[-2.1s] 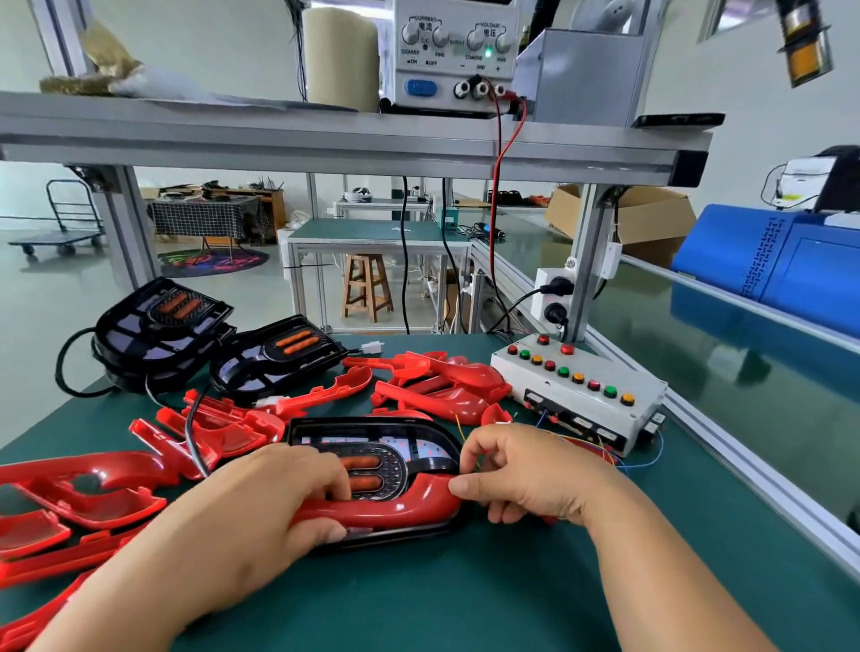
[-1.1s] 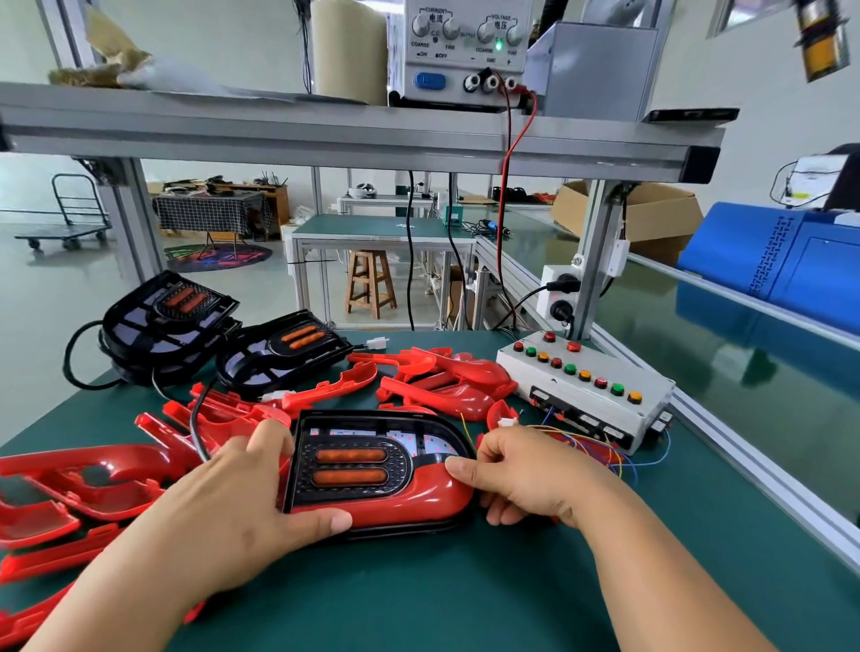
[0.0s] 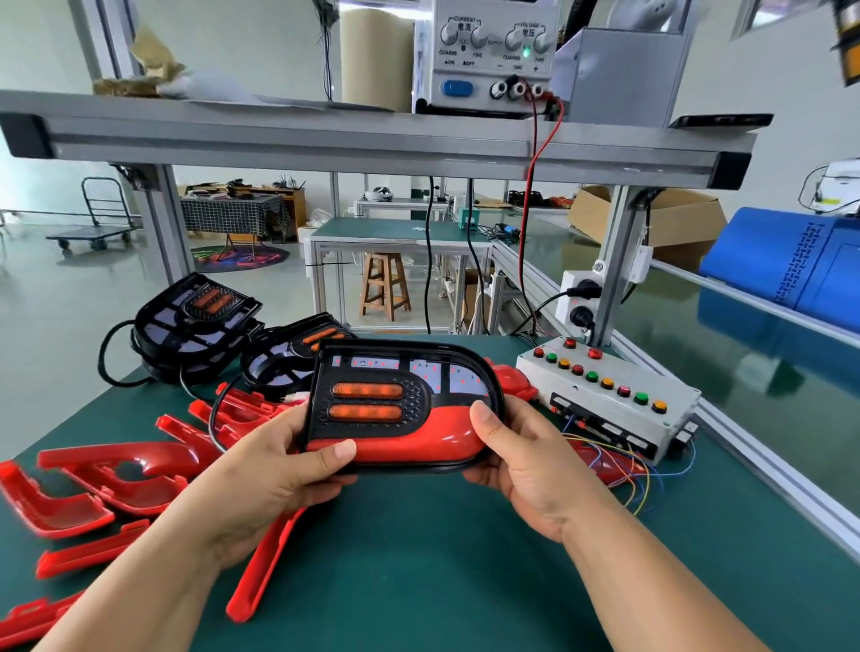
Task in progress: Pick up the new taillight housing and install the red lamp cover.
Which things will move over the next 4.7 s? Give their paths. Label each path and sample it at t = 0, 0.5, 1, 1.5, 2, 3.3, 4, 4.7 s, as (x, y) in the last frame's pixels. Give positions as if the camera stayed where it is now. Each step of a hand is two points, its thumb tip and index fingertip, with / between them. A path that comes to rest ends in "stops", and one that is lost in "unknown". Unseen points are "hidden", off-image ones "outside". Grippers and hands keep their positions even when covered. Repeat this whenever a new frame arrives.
black taillight housing: (400, 406) (406, 403) (410, 410) (406, 435) (406, 439) (405, 449) (408, 458) (407, 458)
red lamp cover: (417, 444) (422, 440) (425, 446) (417, 467) (418, 472) (416, 489) stops
red lamp cover: (134, 457) (134, 457) (134, 457) (174, 441) (187, 443) (444, 404) stops
black power cord with white plug: (214, 419) (213, 417) (202, 417) (201, 437) (201, 433) (224, 411) stops
left hand: (355, 453)/(364, 419) (361, 451)/(368, 412) (367, 464)/(374, 425) (174, 459)/(174, 418) (203, 459)/(187, 430) (431, 401)/(433, 379) (433, 399)/(446, 374) (410, 413)/(432, 384)
right hand: (474, 409)/(456, 399) (474, 407)/(458, 400) (470, 423)/(456, 408) (467, 439)/(450, 432) (464, 442)/(450, 432) (463, 449)/(452, 419) stops

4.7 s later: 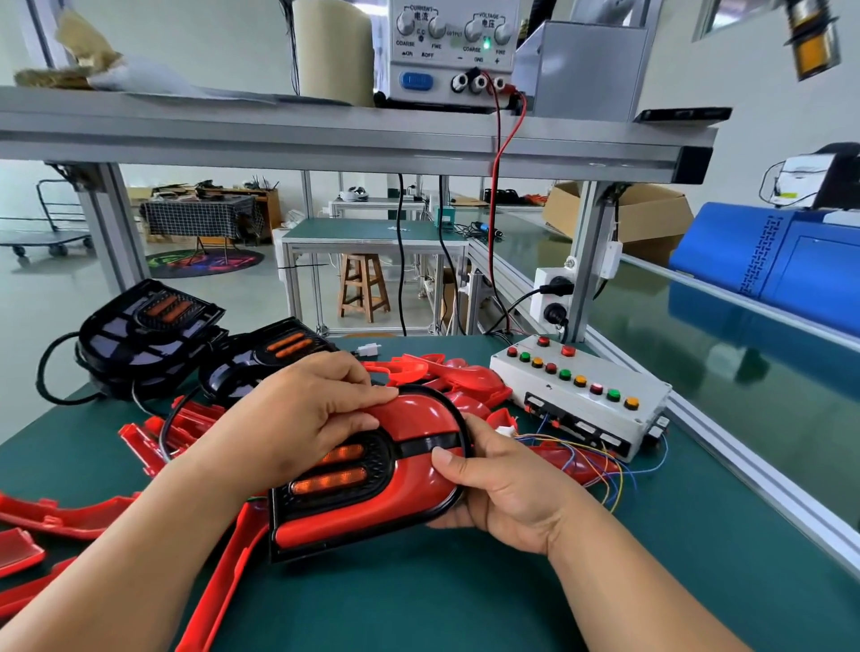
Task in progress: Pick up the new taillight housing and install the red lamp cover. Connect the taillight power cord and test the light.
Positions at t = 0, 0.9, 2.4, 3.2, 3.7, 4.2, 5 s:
black taillight housing: (372, 470) (392, 444) (395, 433) (417, 412) (412, 424) (398, 470) (386, 468)
red lamp cover: (382, 509) (399, 486) (407, 477) (427, 452) (423, 464) (414, 503) (398, 482)
red lamp cover: (407, 415) (398, 394) (403, 386) (429, 371) (422, 381) (401, 419) (396, 439)
black power cord with white plug: (165, 433) (173, 421) (170, 427) (221, 445) (175, 438) (155, 334) (235, 297)
left hand: (374, 423)/(398, 391) (320, 375)/(323, 345) (317, 363)/(357, 380) (193, 416)/(185, 423) (149, 365)/(156, 368) (149, 293)/(175, 279) (218, 301)/(243, 294)
right hand: (429, 463)/(418, 425) (458, 388)/(444, 392) (471, 380)/(443, 399) (497, 368)/(466, 400) (487, 373)/(460, 406) (462, 387)/(446, 437) (459, 414)/(492, 467)

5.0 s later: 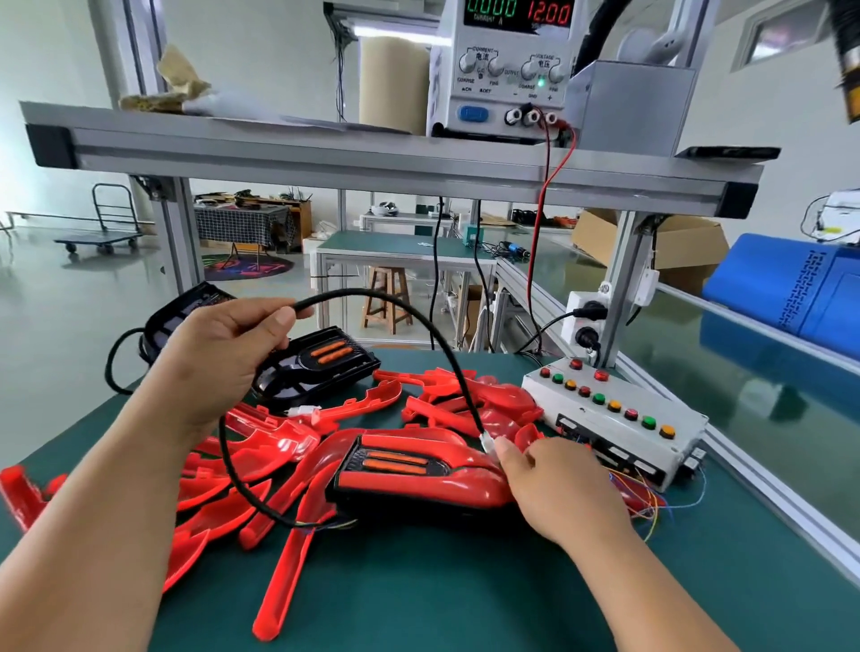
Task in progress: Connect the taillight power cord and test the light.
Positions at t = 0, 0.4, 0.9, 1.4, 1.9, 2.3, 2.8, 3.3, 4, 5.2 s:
black power cord with white plug: (302, 305) (283, 396) (305, 388) (474, 418) (490, 395) (485, 407) (495, 408) (305, 403) stops
white test connector with colored wires: hidden (539, 453) (528, 434) (525, 423) (516, 403) (504, 414) (511, 412) (507, 434) (507, 448) (507, 448)
left hand: (286, 308)/(308, 303) (298, 335)/(290, 296) (475, 444)/(478, 437) (481, 418)/(484, 412) (496, 396)/(501, 390) (492, 412)/(504, 396) (508, 408)/(519, 398) (394, 352)/(413, 331) (344, 427)/(342, 461) (346, 428)/(357, 438)
right hand: (497, 430)/(527, 485) (567, 447)/(556, 464) (549, 426)/(542, 436) (547, 414)/(542, 421) (531, 403)/(528, 405) (521, 414)/(514, 414) (525, 411)/(525, 426) (537, 422)/(520, 431) (503, 389)/(537, 371) (496, 399)/(531, 386)

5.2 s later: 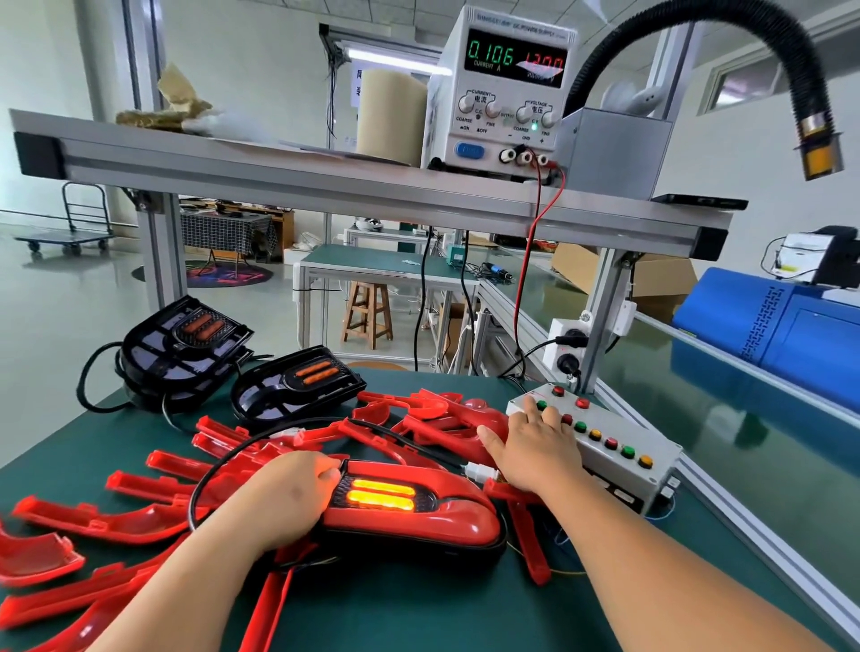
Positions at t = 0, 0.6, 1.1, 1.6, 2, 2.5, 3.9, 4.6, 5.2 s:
left hand: (334, 454)/(343, 463) (334, 457)/(340, 476) (333, 456)/(342, 475) (332, 456)/(336, 481) (333, 457)/(334, 481) (331, 454)/(333, 473) (333, 455)/(336, 474) (334, 452)/(340, 464) (334, 454)/(337, 467)
right hand: (481, 425)/(515, 412) (494, 425)/(537, 414) (494, 424)/(537, 414) (509, 421)/(549, 408) (532, 444)/(582, 431) (521, 450)/(573, 429) (522, 451)/(565, 432) (495, 436)/(541, 412) (494, 438)/(540, 413)

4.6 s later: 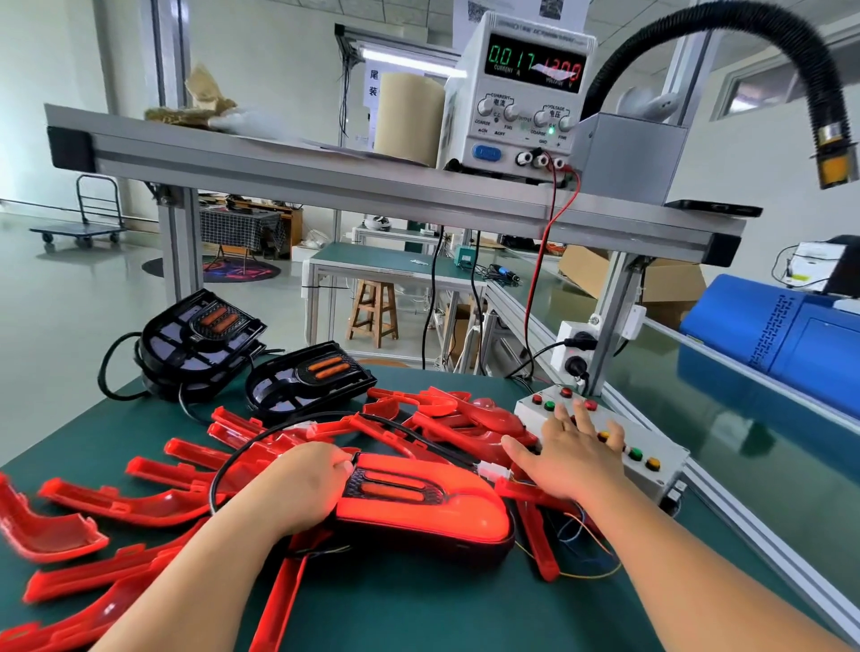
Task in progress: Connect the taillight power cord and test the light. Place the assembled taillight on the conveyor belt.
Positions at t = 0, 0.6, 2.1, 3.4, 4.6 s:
red lamp cover: (430, 519) (429, 518) (430, 518) (432, 513) (394, 505)
red lamp cover: (433, 472) (432, 471) (431, 473) (438, 472) (400, 464)
black power cord with white plug: (302, 417) (302, 417) (302, 417) (284, 428) (286, 356)
white test connector with colored wires: (500, 473) (500, 473) (500, 473) (497, 413) (548, 481)
left hand: (347, 445)/(352, 457) (346, 446)/(349, 459) (345, 452)/(348, 474) (489, 415)/(505, 400) (398, 206)/(412, 196)
right hand: (504, 435)/(549, 412) (503, 437)/(548, 413) (487, 423)/(528, 395) (485, 400)/(517, 428) (411, 565)/(399, 435)

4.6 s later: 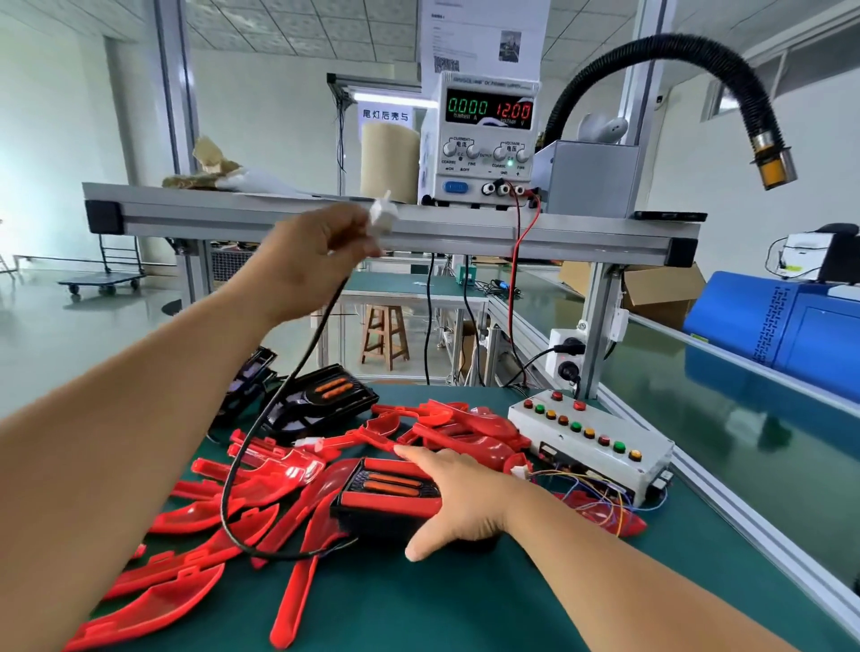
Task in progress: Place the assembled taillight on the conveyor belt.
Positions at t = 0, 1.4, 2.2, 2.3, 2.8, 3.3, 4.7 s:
black taillight housing: (410, 497) (465, 377) (429, 396) (425, 393) (362, 400) (430, 445) (806, 383)
red lamp cover: (392, 504) hidden (409, 396) (403, 392) (340, 428) (395, 469) (761, 384)
red lamp cover: (396, 468) hidden (457, 375) (453, 372) (391, 384) (465, 466) (846, 398)
black power cord with white plug: (289, 376) (514, 363) hidden hidden hidden hidden hidden
left hand: (372, 243)/(384, 234) (552, 438)/(488, 397) (437, 463)/(436, 429) (437, 468)/(443, 423) (329, 398)/(363, 388) (391, 428)/(429, 428) (769, 338)/(779, 360)
right hand: (409, 555)/(395, 442) (477, 395)/(492, 355) (388, 427)/(482, 377) (379, 419)/(477, 375) (497, 416)/(471, 451) (475, 382)/(449, 397) outside

